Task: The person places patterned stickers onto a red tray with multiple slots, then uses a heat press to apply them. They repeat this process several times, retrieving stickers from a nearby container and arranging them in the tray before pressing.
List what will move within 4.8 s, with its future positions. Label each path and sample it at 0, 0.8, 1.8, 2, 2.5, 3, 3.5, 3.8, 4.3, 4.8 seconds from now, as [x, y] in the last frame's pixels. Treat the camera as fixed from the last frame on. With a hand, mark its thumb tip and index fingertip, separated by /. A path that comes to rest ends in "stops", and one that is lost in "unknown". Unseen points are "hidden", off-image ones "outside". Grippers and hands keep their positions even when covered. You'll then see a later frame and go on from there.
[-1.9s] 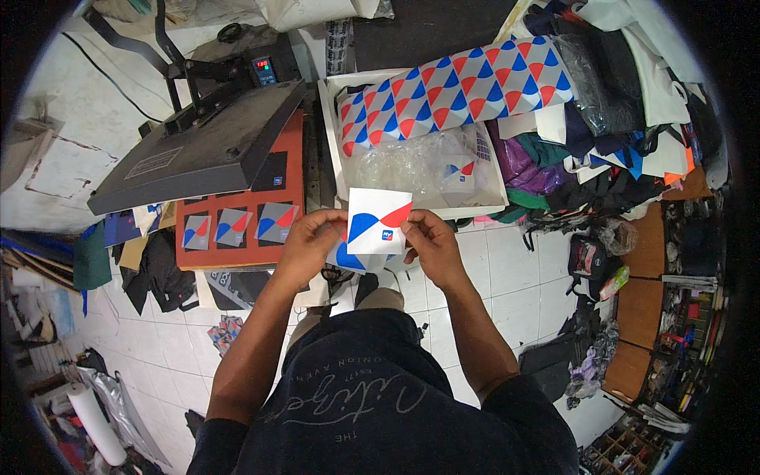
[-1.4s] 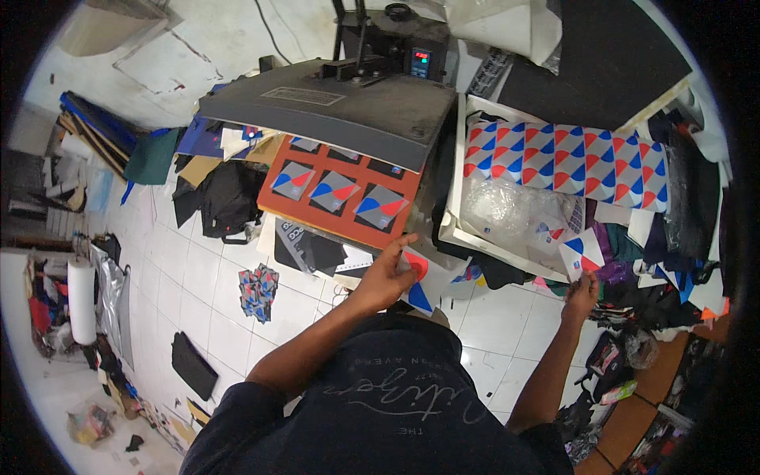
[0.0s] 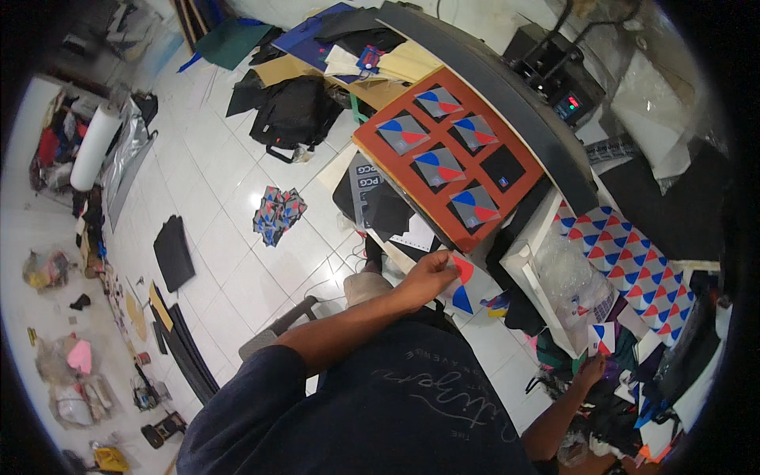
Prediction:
translucent red and blue transfer sticker: [465, 283] [469, 277] [469, 284] [469, 284] [462, 282] [447, 285] [447, 265] [430, 254] [350, 240] [330, 227]
white backing card with red and blue print: [602, 338] [608, 340] [602, 343] [606, 343] [599, 337] [605, 342] [575, 332] [574, 324] stops
left hand: [464, 272]/[468, 268] [459, 267]/[464, 260] [461, 272]/[465, 266] [460, 272]/[464, 267] [455, 271]/[459, 265] [450, 277]/[452, 268] [439, 250]/[442, 250] [418, 242]/[424, 237] [335, 233]/[336, 229] [315, 232]/[319, 231]
right hand: [604, 356]/[602, 353] [612, 350]/[608, 351] [603, 355]/[600, 356] [606, 352]/[603, 352] [602, 350]/[600, 350] [603, 356]/[604, 353] [588, 339]/[590, 336] [511, 294]/[514, 286] [370, 248]/[377, 247] [356, 225]/[359, 224]

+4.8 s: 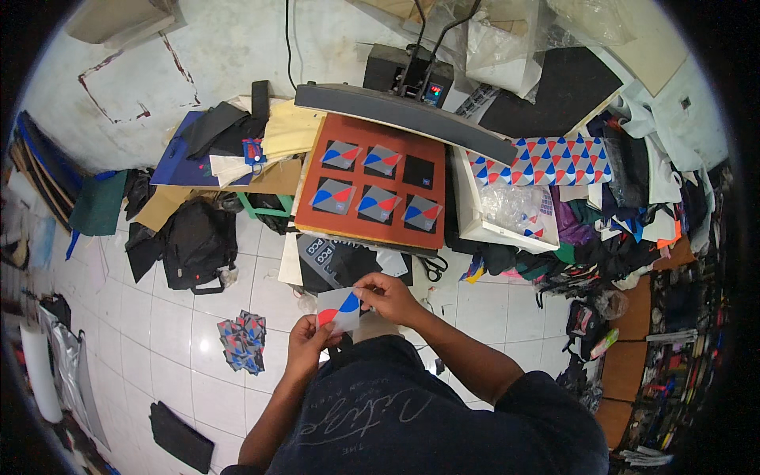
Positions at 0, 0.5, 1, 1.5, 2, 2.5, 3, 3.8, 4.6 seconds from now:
translucent red and blue transfer sticker: [338, 310] [388, 240] [418, 185] [419, 188] [420, 191] [423, 192] [418, 192] stops
left hand: [330, 324]/[330, 321] [290, 327]/[288, 326] [277, 368]/[274, 368] [266, 347]/[263, 347] [269, 353]/[266, 354] stops
right hand: [360, 293]/[358, 291] [414, 228]/[411, 227] [445, 171]/[449, 163] [440, 182]/[450, 164] [456, 177]/[455, 162] [439, 179]/[448, 163] [442, 182]/[446, 173] [433, 183]/[440, 173] [434, 183]/[440, 176]

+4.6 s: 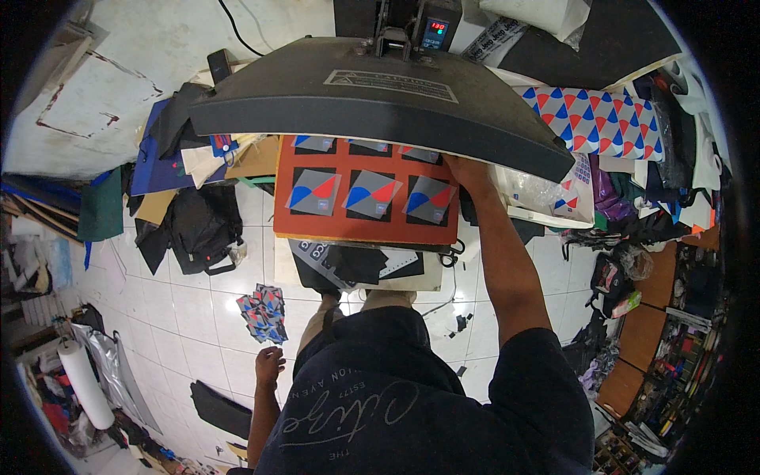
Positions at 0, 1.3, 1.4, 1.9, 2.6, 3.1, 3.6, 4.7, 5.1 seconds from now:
right hand: [443, 147]/[450, 135] [422, 140]/[430, 124] [407, 135]/[416, 122] [389, 131]/[396, 120] [391, 135]/[397, 120] [392, 134]/[397, 121] [391, 135]/[397, 120] [394, 136]/[401, 126] [389, 139]/[396, 121]

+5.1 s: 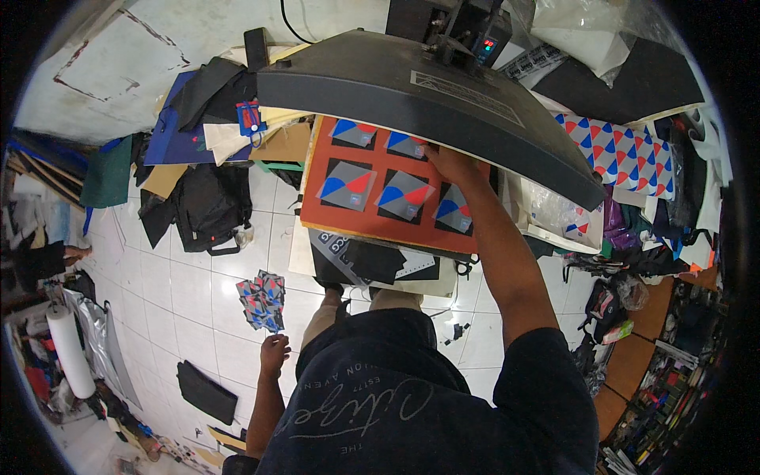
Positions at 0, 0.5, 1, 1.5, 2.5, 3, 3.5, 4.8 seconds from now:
left hand: [286, 339]/[284, 337] [285, 337]/[283, 335] [286, 337]/[285, 337] [286, 337]/[285, 337] [285, 334]/[284, 335] [286, 336]/[285, 336] [290, 327]/[289, 327] [298, 320]/[298, 321]
right hand: [424, 143]/[433, 127] [426, 145]/[435, 130] [426, 144]/[434, 128] [428, 144]/[435, 132] [426, 144]/[432, 131] [446, 150]/[456, 141] [478, 243]/[487, 238] unknown

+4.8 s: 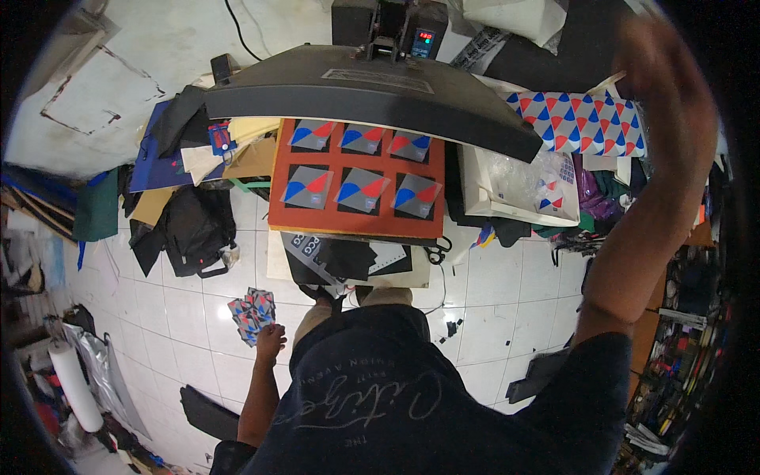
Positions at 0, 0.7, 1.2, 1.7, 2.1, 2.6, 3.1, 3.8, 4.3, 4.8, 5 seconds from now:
dark heat press lid with lever: [375, 91] [375, 91] [363, 150] [354, 162] [367, 149] [353, 150] [357, 151] [305, 181] stops
left hand: [282, 328]/[282, 329] [296, 347]/[297, 347] [299, 340]/[299, 341] [305, 332]/[308, 336] [310, 342]/[314, 345] [315, 351]/[318, 351] [332, 355]/[325, 355] [312, 376]/[310, 380] [306, 384]/[309, 388] stops

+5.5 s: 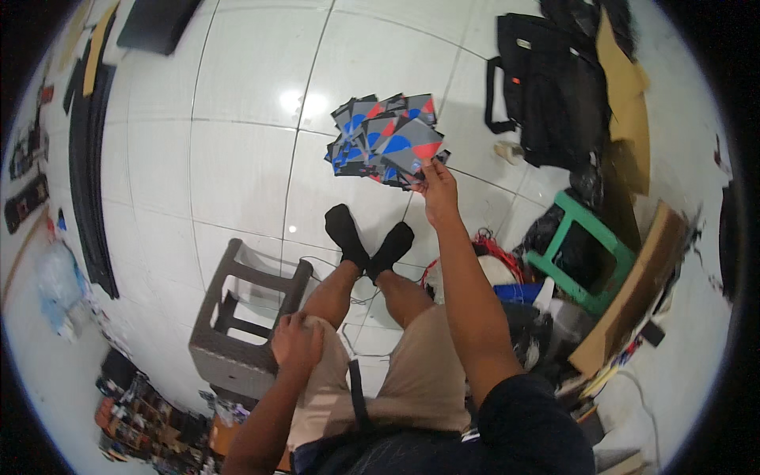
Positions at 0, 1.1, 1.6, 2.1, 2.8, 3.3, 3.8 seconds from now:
black fabric patch with gray, red and blue print: [412, 146] hidden hidden hidden [482, 260] hidden hidden
clear carrier film: [412, 146] [470, 418] hidden hidden hidden hidden hidden
right hand: [426, 159]/[419, 161] [456, 434]/[469, 415] [398, 415]/[395, 409] [423, 413]/[419, 407] [397, 439]/[394, 433] [374, 435]/[370, 429] [450, 468]/[449, 462]

